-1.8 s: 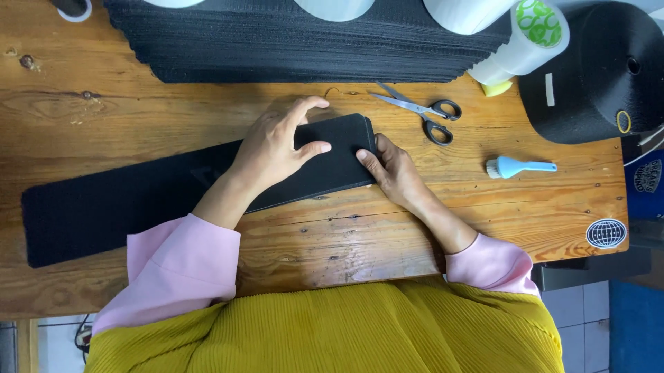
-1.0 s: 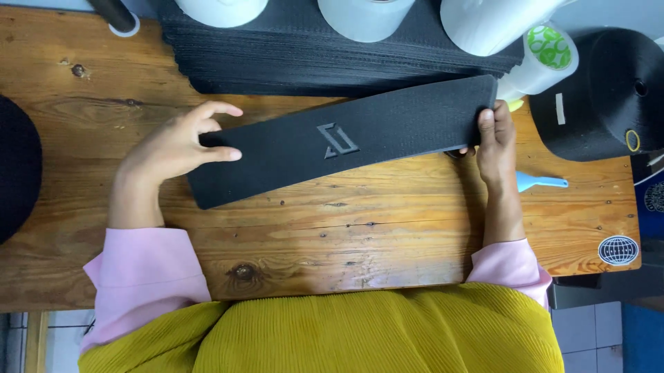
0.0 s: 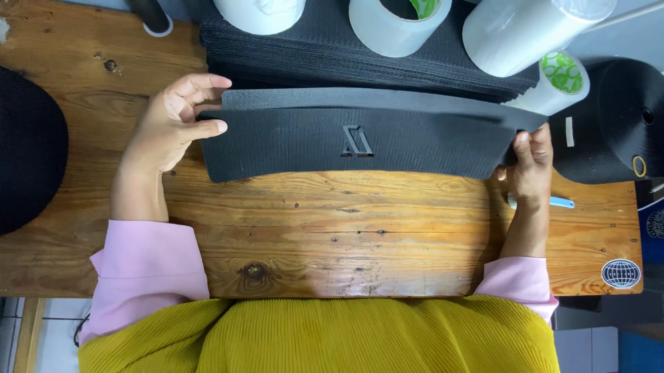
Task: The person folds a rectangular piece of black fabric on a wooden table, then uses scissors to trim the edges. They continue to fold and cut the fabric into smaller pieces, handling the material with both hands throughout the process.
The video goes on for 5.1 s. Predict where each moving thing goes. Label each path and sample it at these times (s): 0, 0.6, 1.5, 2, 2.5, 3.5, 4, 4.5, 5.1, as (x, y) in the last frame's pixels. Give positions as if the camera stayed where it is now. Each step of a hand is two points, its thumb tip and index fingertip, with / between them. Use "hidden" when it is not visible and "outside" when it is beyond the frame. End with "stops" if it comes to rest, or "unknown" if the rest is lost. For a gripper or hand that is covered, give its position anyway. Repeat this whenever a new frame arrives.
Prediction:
black fabric strip with logo cutout: (361, 141) (325, 147) stops
plain black fabric strip: (373, 98) (394, 110) (423, 150) (316, 120) (318, 132) (300, 124) (313, 165) (344, 186) (309, 172)
left hand: (226, 130)/(229, 85) (234, 128)/(238, 91) (340, 196)/(348, 129) (261, 125)/(252, 109) (263, 124)/(254, 107) (242, 101)/(225, 82) (346, 63)/(310, 79) (359, 210)/(366, 143) (225, 185)/(244, 150)
right hand: (521, 133)/(519, 116) (557, 126)/(561, 108) (499, 141)/(506, 119) (483, 163)/(488, 143) (469, 170)/(466, 158) (449, 193)/(439, 173) (387, 225)/(375, 191) (442, 169)/(419, 196) (441, 159)/(413, 196)

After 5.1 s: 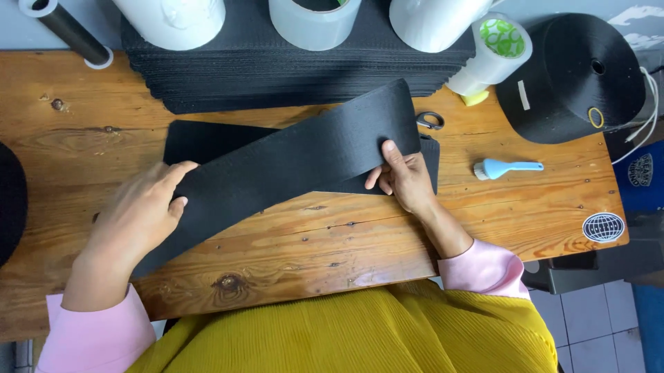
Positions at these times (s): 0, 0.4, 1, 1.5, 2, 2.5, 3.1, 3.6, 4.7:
plain black fabric strip: (259, 176) (295, 189) (225, 193) (218, 197) (222, 199) (219, 200) (212, 200) (210, 198) (199, 200)
black-handled scissors: (423, 121) (423, 121) (423, 121) (423, 121) (423, 121) (423, 121) (423, 121) (411, 124) (355, 160)
left hand: (179, 203)/(193, 165) (314, 153)/(312, 114) (316, 165)/(310, 130) (319, 158)/(309, 111) (305, 142)/(296, 141) (304, 143)/(292, 152) (298, 136)/(280, 154) (290, 133)/(274, 152) (269, 126)/(259, 148)
right hand: (387, 142)/(370, 183) (363, 165)/(358, 178) (361, 173)/(357, 186) (348, 179)/(348, 195) (350, 180)/(339, 172) (353, 174)/(340, 171) (409, 131)/(403, 124) (425, 143)/(431, 124) (347, 188)/(361, 173)

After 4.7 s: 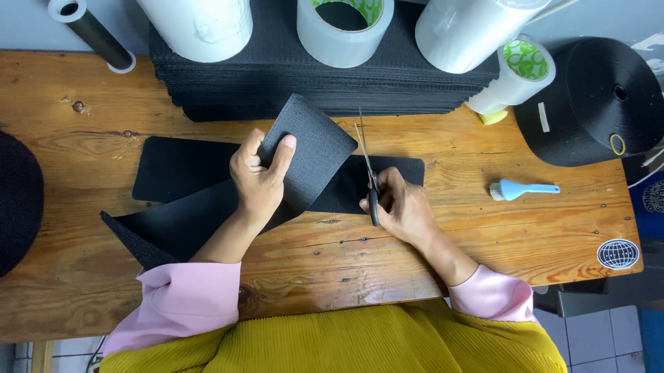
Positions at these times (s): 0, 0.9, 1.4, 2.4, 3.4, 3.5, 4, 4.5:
black-handled scissors: (370, 174) (362, 174) (361, 176) (362, 176) (349, 157) stops
left hand: (289, 138)/(277, 159) (290, 137)/(283, 160) (291, 138)/(281, 159) (289, 139)/(285, 157) (273, 135)/(272, 156) stops
right hand: (362, 202)/(375, 187) (353, 202)/(372, 186) (350, 201)/(370, 186) (350, 204)/(372, 183) (337, 185)/(360, 164) stops

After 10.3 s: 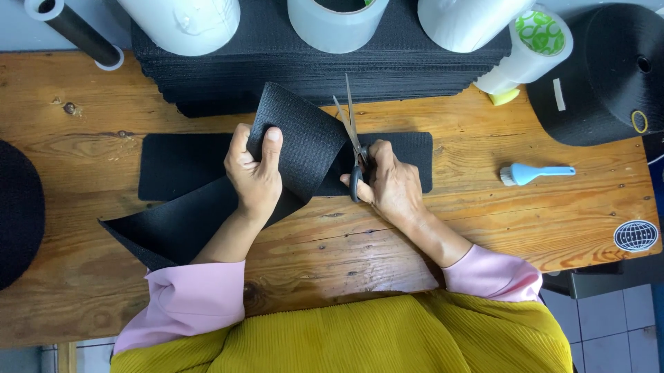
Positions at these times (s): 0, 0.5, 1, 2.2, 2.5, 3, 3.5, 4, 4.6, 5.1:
plain black fabric strip: (213, 205) (211, 205) (209, 203) (200, 205) (199, 204) (196, 204) (192, 205) (179, 199) (175, 194) (178, 191)
black-handled scissors: (357, 149) (358, 149) (357, 149) (355, 150) (355, 152) (397, 125) (386, 140) (392, 149) (384, 162) (381, 164)
left hand: (273, 128)/(270, 146) (273, 129)/(270, 145) (271, 128)/(267, 144) (269, 127)/(260, 143) (268, 126)/(259, 142) (274, 127)/(262, 142) (309, 151)/(287, 163) (332, 168)/(311, 173) stops
right hand: (349, 178)/(374, 160) (348, 178)/(373, 159) (348, 180)/(373, 160) (352, 181)/(375, 163) (354, 178)/(375, 165) (377, 149)/(391, 143) (378, 167)/(393, 154) (403, 186)/(411, 160) (395, 197)/(404, 164) (392, 197)/(403, 167)

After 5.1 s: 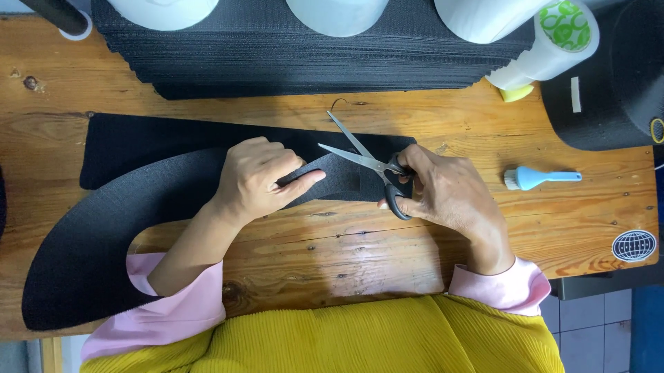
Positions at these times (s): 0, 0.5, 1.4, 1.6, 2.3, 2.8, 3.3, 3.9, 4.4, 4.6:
plain black fabric strip: (145, 195) (146, 195) (147, 195) (146, 195) (143, 195) (147, 181) stops

